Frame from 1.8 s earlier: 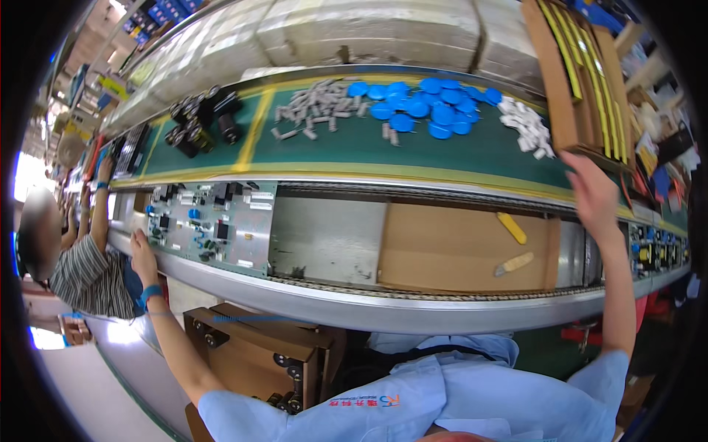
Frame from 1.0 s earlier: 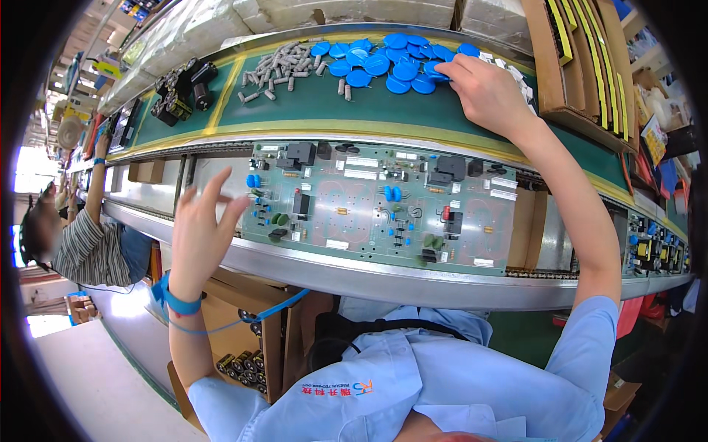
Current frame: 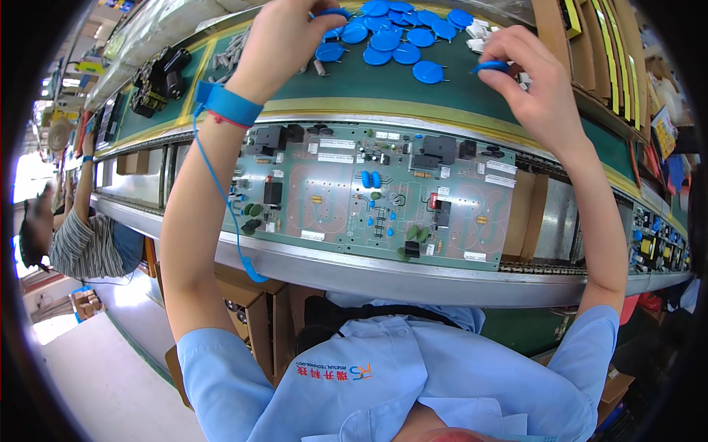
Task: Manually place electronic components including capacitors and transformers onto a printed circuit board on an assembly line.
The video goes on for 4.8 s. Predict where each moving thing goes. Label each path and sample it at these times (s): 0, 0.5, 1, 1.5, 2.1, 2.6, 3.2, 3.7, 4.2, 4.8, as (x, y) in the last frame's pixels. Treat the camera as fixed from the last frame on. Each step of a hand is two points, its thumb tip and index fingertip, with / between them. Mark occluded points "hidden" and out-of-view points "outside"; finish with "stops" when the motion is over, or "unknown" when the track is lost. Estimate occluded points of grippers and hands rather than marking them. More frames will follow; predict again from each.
blue disc varistor: (491, 67) (496, 166) (482, 167) stops
blue disc varistor: (331, 14) (288, 55) (285, 101) (292, 134) (290, 144) (293, 147) (298, 142) stops
left hand: (337, 20)/(329, 7) (287, 55)/(288, 46) (282, 101)/(277, 96) (285, 128)/(284, 139) (287, 137)/(267, 151) (291, 151)/(265, 157) (170, 243)/(160, 239) (182, 267)/(172, 259) (196, 307)/(187, 302) (221, 92)/(219, 78)
right hand: (488, 69)/(491, 60) (499, 163)/(503, 159) (490, 157)/(497, 143) (484, 142)/(490, 137) (523, 142)/(530, 131) (588, 96)/(597, 77) (580, 30)/outside (581, 21)/outside (579, 11)/outside (426, 32)/(411, 21)

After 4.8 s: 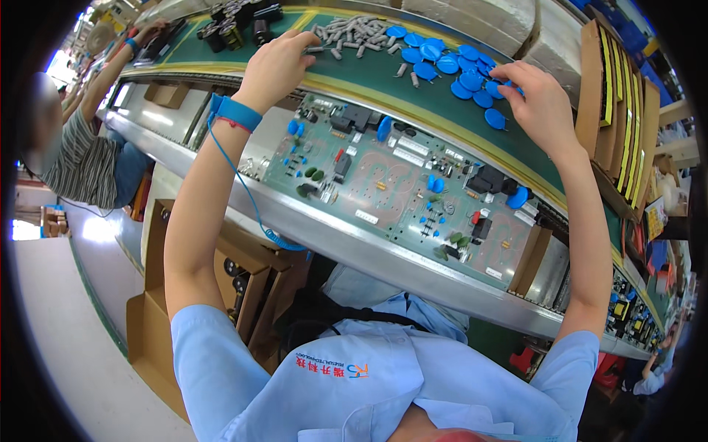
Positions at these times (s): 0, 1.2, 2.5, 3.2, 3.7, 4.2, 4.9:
gray resistor: (314, 50) hidden hidden (417, 211) stops
gray resistor: hidden hidden hidden hidden hidden (470, 175) (291, 171)
gray resistor: hidden hidden hidden hidden hidden (347, 152) (254, 157)
left hand: (309, 56)/(313, 43) (286, 11)/(292, 11) (347, 93)/(349, 76) (403, 222)/(416, 201) (401, 218)/(413, 205) (351, 174)/(365, 152) (252, 163)/(258, 149)
right hand: (504, 87)/(497, 74) (442, 241)/(440, 230) (425, 80)/(416, 70) (460, 103)/(469, 105) (502, 170)/(492, 158) (474, 184)/(465, 169) (305, 172)/(300, 163)

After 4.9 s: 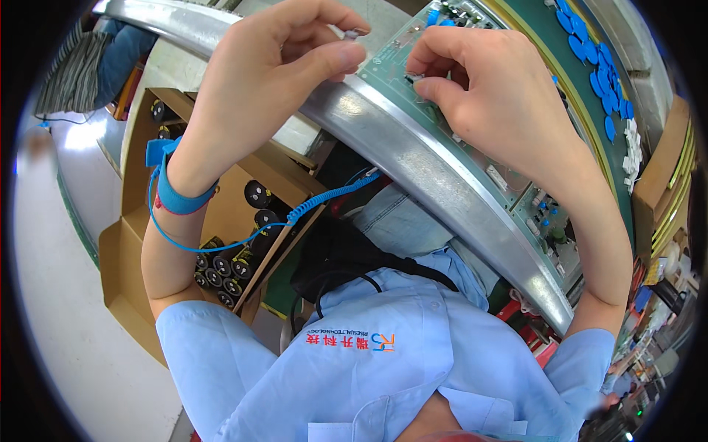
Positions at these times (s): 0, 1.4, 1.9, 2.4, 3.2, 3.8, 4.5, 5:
gray resistor: (415, 78) (409, 92) (409, 92) (409, 92) (409, 92) hidden hidden hidden
gray resistor: (352, 36) (374, 26) (380, 42) (389, 48) (400, 44) hidden hidden hidden
white box capacitor: hidden hidden hidden hidden hidden (620, 156) (652, 181) (597, 219)
white box capacitor: hidden hidden hidden hidden hidden hidden (620, 146) (591, 107)
left hand: (348, 45)/(358, 27) (368, 32)/(388, 14) (376, 49)/(379, 36) (388, 49)/(385, 39) (398, 45)/(395, 38) (567, 77)/(581, 71) (632, 138)/(633, 128) (589, 125)/(592, 104)
right hand: (430, 87)/(424, 71) (590, 199)/(568, 141) (630, 409)/(620, 404) unknown

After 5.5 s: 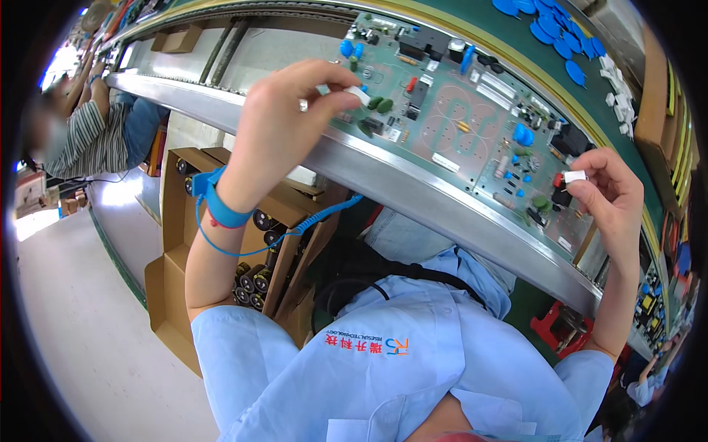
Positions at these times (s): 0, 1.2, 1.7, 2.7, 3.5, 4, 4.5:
white box capacitor: (574, 177) (581, 174) (560, 179) (536, 190) stops
left hand: (347, 96)/(349, 81) (346, 100)/(351, 90) (339, 98)/(349, 89) (334, 100)/(367, 74) (296, 115)/(315, 88) (216, 242)/(203, 252) (247, 241)/(227, 225)
right hand: (568, 186)/(574, 171) (577, 182)/(579, 170) (566, 193)/(561, 171) (543, 203)/(543, 190) (557, 201)/(551, 176) (613, 358)/(614, 363) unknown

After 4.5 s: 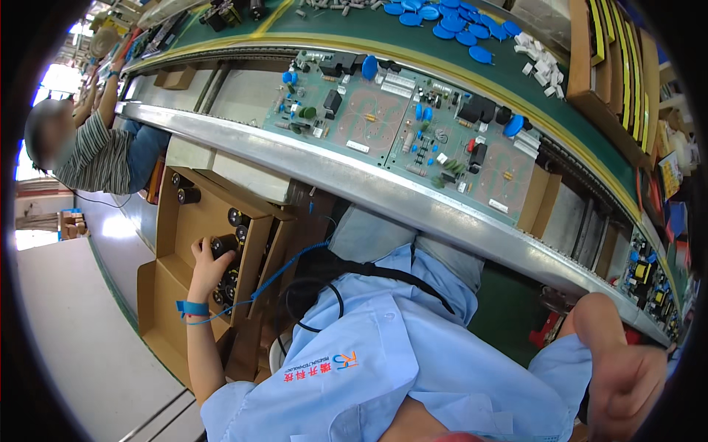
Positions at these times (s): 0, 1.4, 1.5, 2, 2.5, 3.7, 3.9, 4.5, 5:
large black cylindrical capacitor: hidden (517, 229) (548, 184) (516, 152) (507, 151) stops
large black cylindrical capacitor: (225, 245) (444, 246) (442, 250) (431, 260) (438, 256) (533, 166) (535, 160) stops
large black cylindrical capacitor: hidden (437, 284) (433, 288) (416, 301) (418, 296) (445, 273) (451, 268) (510, 191) (504, 189)
large black cylindrical capacitor: hidden (402, 303) (399, 304) (385, 315) (386, 312) (409, 299) (416, 297) (438, 290) (440, 279)
left hand: (229, 250)/(214, 238) (426, 260)/(454, 232) (431, 262)/(453, 238) (412, 245)/(446, 250) (407, 225)/(447, 255) (430, 228)/(458, 262) (427, 222)/(464, 270) (446, 309)/(476, 261) (433, 255)/(465, 252)

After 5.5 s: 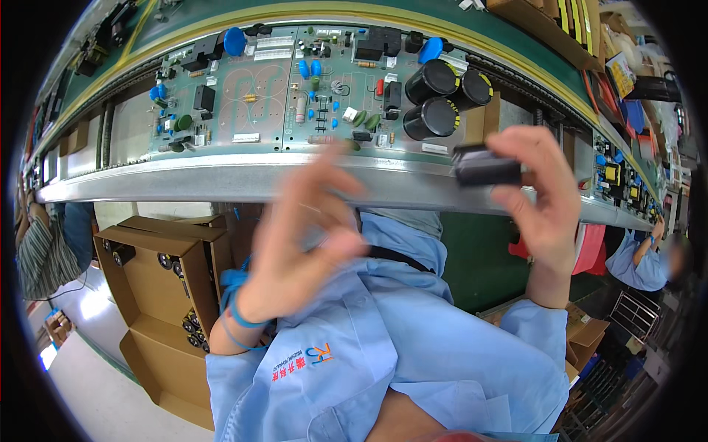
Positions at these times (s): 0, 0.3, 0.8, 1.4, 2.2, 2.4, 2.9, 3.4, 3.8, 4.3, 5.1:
large black cylindrical capacitor: (487, 166) (479, 128) (466, 131) (557, 157) (557, 157) (557, 157) (557, 157) hidden hidden hidden hidden
yellow and black transformer: hidden hidden hidden hidden hidden hidden (536, 79) (518, 111) (514, 118) (502, 114) (498, 115)
left hand: (343, 234)/(323, 149) (145, 141)/(114, 133) (161, 146)/(134, 132) (264, 151)/(221, 110) (261, 146)/(220, 108) (261, 147)/(220, 108) (265, 150)/(222, 108) (266, 154)/(221, 108) (267, 154)/(219, 110) (262, 153)/(217, 109) (348, 182)/(341, 124)
right hand: (479, 198)/(483, 151) (483, 146)/(491, 110) (491, 137)/(498, 90) outside outside outside (540, 96)/(540, 54) (523, 133)/(522, 90) (522, 138)/(521, 93) (516, 140)/(508, 96) (511, 140)/(504, 98)

